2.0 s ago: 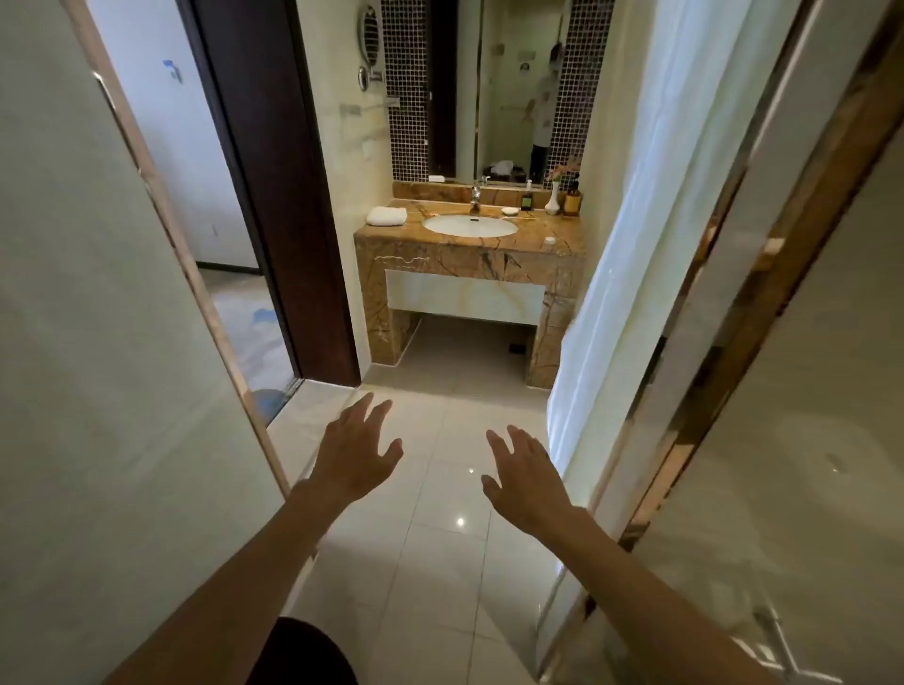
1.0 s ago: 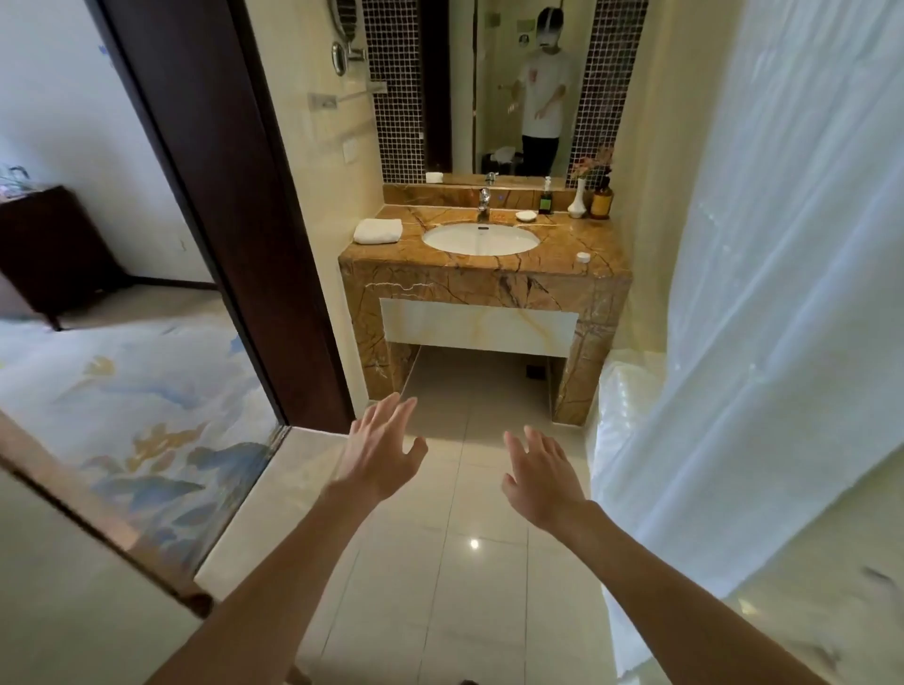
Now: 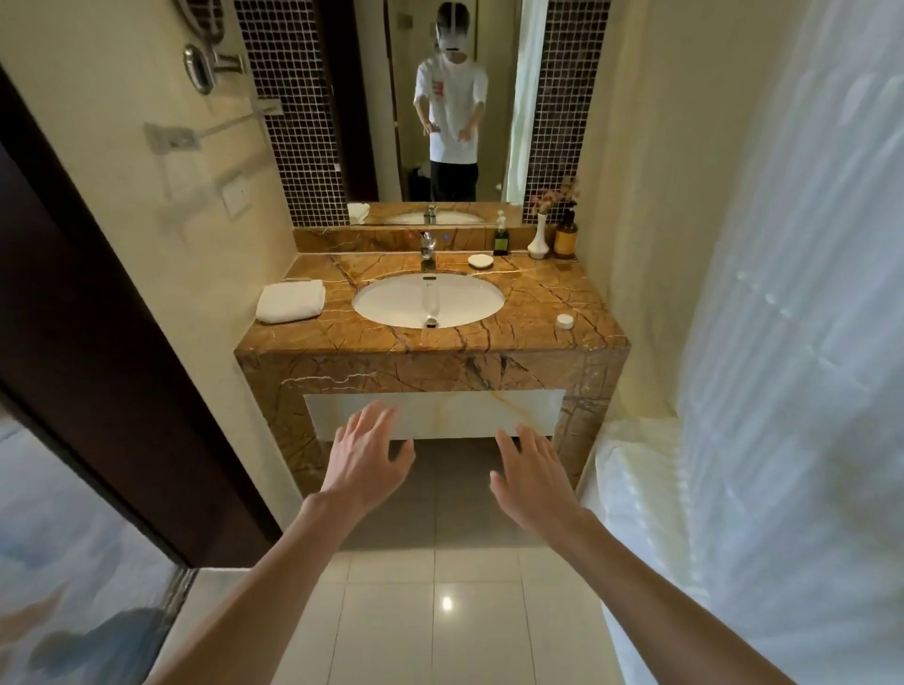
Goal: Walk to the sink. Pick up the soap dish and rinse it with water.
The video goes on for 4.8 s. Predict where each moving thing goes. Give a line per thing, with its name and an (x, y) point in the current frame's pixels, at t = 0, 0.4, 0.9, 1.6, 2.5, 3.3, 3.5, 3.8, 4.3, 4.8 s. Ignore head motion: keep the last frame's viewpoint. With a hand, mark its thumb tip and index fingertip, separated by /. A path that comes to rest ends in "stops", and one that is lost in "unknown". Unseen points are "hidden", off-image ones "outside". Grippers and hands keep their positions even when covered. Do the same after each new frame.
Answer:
left hand: (411, 440)/(396, 403) (441, 359)/(431, 329) (489, 292)/(478, 272) (462, 249)/(455, 239) (469, 260)/(468, 263) (472, 266)/(474, 267) (470, 265)/(471, 263) (469, 264)/(471, 263) (465, 263)/(465, 265) (425, 289)/(425, 289)
right hand: (491, 469)/(498, 429) (514, 381)/(522, 353) (539, 307)/(543, 288) (502, 255)/(505, 239) (501, 250)/(499, 252) (492, 261)/(493, 261) (490, 258)/(489, 262) (490, 262)/(490, 266) (490, 262)/(489, 265) (481, 268)/(481, 266)

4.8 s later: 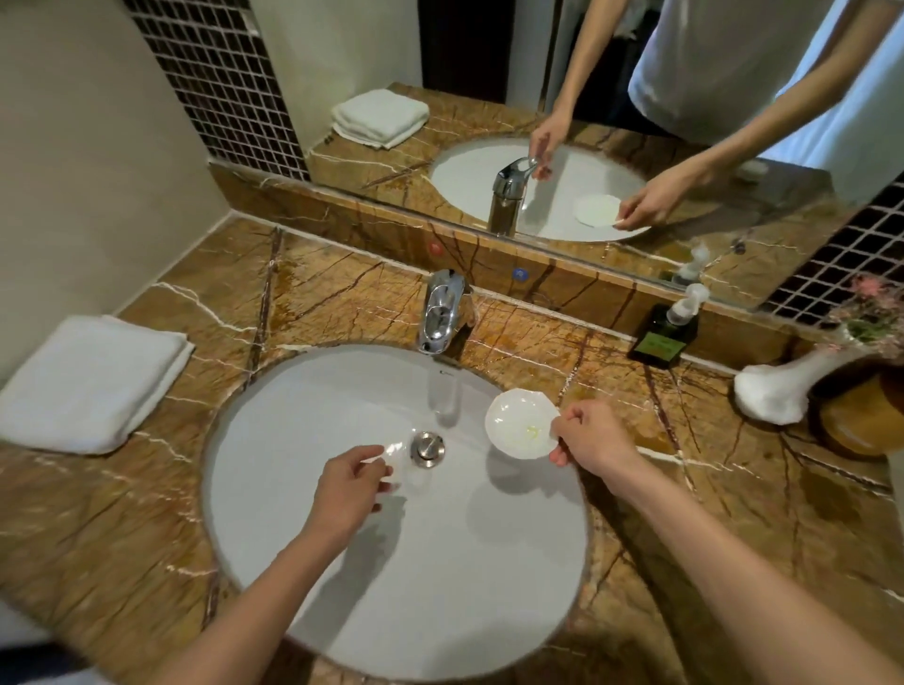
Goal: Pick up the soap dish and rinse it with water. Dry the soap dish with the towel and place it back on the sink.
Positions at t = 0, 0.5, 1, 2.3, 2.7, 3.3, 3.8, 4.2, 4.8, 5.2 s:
small white soap dish: (521, 424) (466, 431) (449, 437) (192, 358) (210, 342) (166, 348) (152, 357) (163, 357) (170, 366) (150, 374)
folded white towel: (92, 383) (92, 383) (92, 383) (92, 383) (107, 389) (106, 385) (108, 387) (115, 377) (128, 373) (125, 376)
left hand: (378, 461)/(385, 449) (319, 471)/(326, 455) (314, 468)/(320, 451) (113, 353)/(119, 349) (121, 335)/(127, 334) (128, 366)/(144, 358) (125, 353)/(144, 332) (141, 356)/(166, 345) (108, 409)/(136, 387) (118, 382)/(145, 350)
right hand: (563, 427)/(560, 437) (497, 429)/(489, 430) (482, 439)/(483, 445) (218, 369)/(213, 370) (228, 352)/(228, 353) (182, 358)/(176, 357) (172, 368)/(162, 365) (178, 366)/(169, 365) (186, 368)/(177, 368) (169, 375)/(160, 371)

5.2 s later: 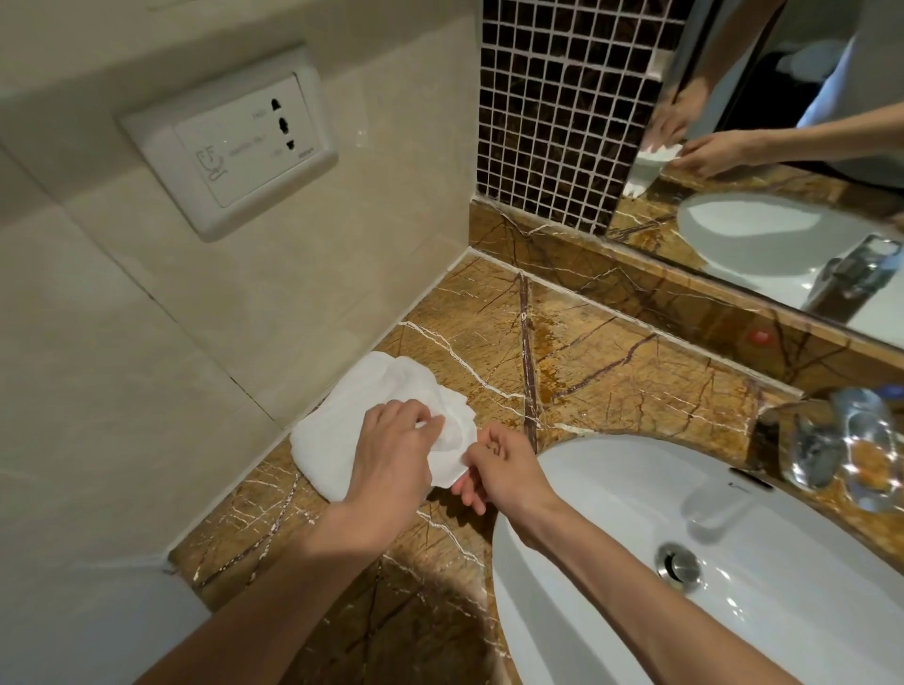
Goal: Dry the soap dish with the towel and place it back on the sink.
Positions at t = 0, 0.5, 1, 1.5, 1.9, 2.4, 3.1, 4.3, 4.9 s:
small white soap dish: (452, 449) (457, 448) (472, 428) (457, 444) (461, 452) (458, 439) (462, 472) (486, 431) (512, 420)
folded white towel: (374, 425) (381, 428) (370, 434) (371, 440) (373, 445) (372, 444) (381, 433) (371, 435) (379, 429)
left hand: (413, 451)/(438, 416) (404, 463)/(442, 446) (377, 466)/(414, 447) (408, 432)/(426, 389) (437, 431)/(443, 408) (431, 420)/(434, 400) (447, 451)/(460, 444) (441, 443)/(449, 431) (444, 472)/(455, 412)
right hand: (473, 455)/(471, 452) (479, 455)/(476, 459) (506, 440)/(500, 445) (442, 480)/(430, 479) (442, 477)/(429, 492) (462, 445)/(448, 455) (454, 457)/(467, 477) (490, 429)/(475, 422) (519, 425)/(505, 435)

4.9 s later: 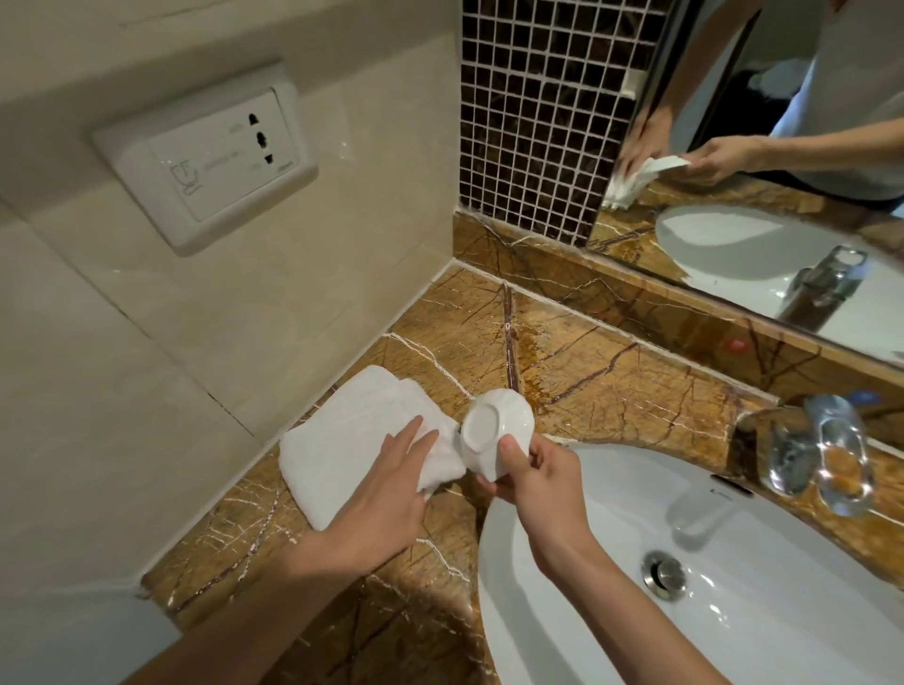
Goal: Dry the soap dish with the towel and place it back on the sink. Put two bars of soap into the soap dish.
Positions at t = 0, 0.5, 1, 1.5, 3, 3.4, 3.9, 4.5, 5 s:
small white soap dish: (496, 432) (517, 438) (683, 540) outside outside outside stops
folded white towel: (363, 442) (384, 426) stops
left hand: (428, 486)/(439, 425) (449, 443)/(440, 397) (647, 510)/(644, 511) (891, 649)/outside outside outside/(903, 545) outside outside outside
right hand: (503, 437)/(488, 447) (526, 461)/(540, 489) (682, 579)/(688, 532) outside outside outside outside outside outside

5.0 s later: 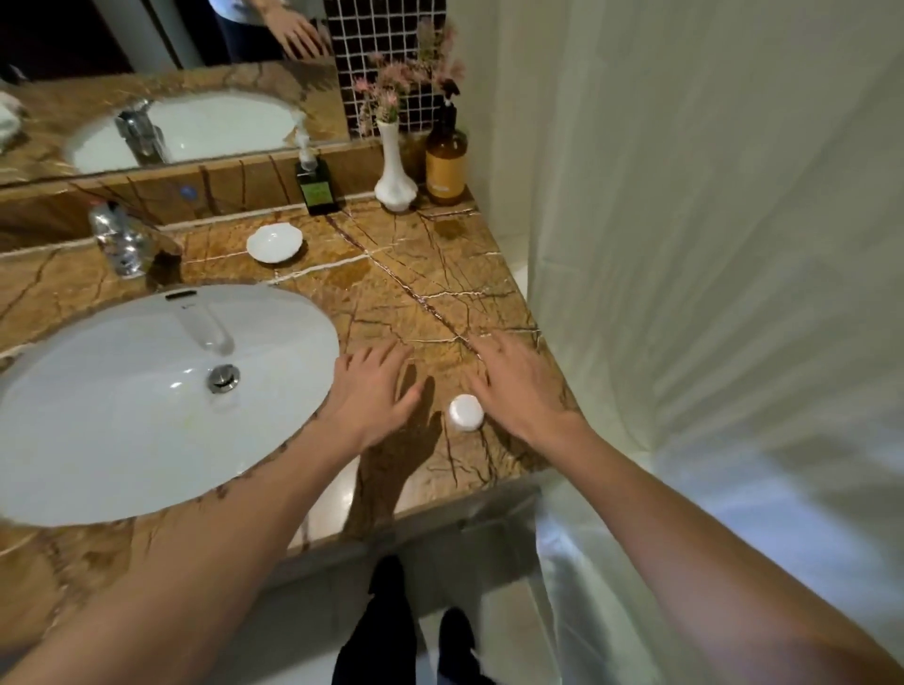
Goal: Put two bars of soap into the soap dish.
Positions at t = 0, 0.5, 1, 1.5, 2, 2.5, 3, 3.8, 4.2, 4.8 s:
round white soap bar: (466, 411) (465, 410) (464, 418) (521, 412) (517, 405) (428, 355) (346, 278) (317, 250) (316, 245) (283, 233)
round white soap bar: hidden hidden hidden (471, 415) (462, 406) (353, 352) (276, 283) (270, 242) (282, 240) (259, 245)
left hand: (421, 380)/(410, 344) (451, 430)/(436, 382) (461, 437)/(448, 379) (486, 427)/(475, 389) (471, 415)/(463, 376) (364, 356)/(351, 336) (285, 284)/(272, 268) (278, 243)/(262, 222) (292, 244)/(274, 221) (269, 249)/(251, 225)
right hand: (469, 369)/(472, 330) (465, 429)/(458, 379) (463, 429)/(448, 389) (513, 422)/(513, 377) (512, 416)/(510, 376) (420, 364)/(420, 340) (339, 285)/(337, 263) (310, 256)/(306, 230) (311, 248)/(301, 220) (279, 241)/(269, 213)

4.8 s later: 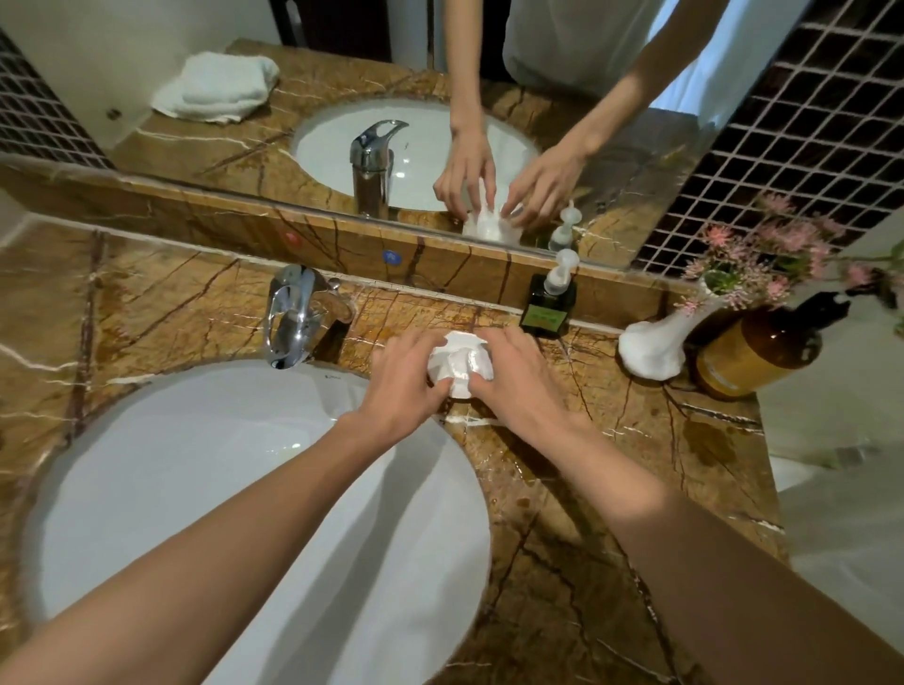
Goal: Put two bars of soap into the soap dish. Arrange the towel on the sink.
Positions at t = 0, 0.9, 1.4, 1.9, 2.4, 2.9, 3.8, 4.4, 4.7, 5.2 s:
round white soap bar: (479, 363) (468, 363) (462, 363) (462, 363) (460, 363) (460, 363) (460, 363) hidden hidden hidden
left hand: (452, 378)/(445, 335) (463, 374)/(458, 336) (456, 374)/(452, 335) (455, 374)/(446, 339) (442, 378)/(436, 338) (286, 478)/(262, 424) outside outside outside outside
right hand: (470, 375)/(474, 331) (469, 377)/(469, 339) (464, 374)/(467, 364) (467, 372)/(467, 356) (467, 374)/(474, 341) (347, 460)/(350, 410) outside outside outside outside

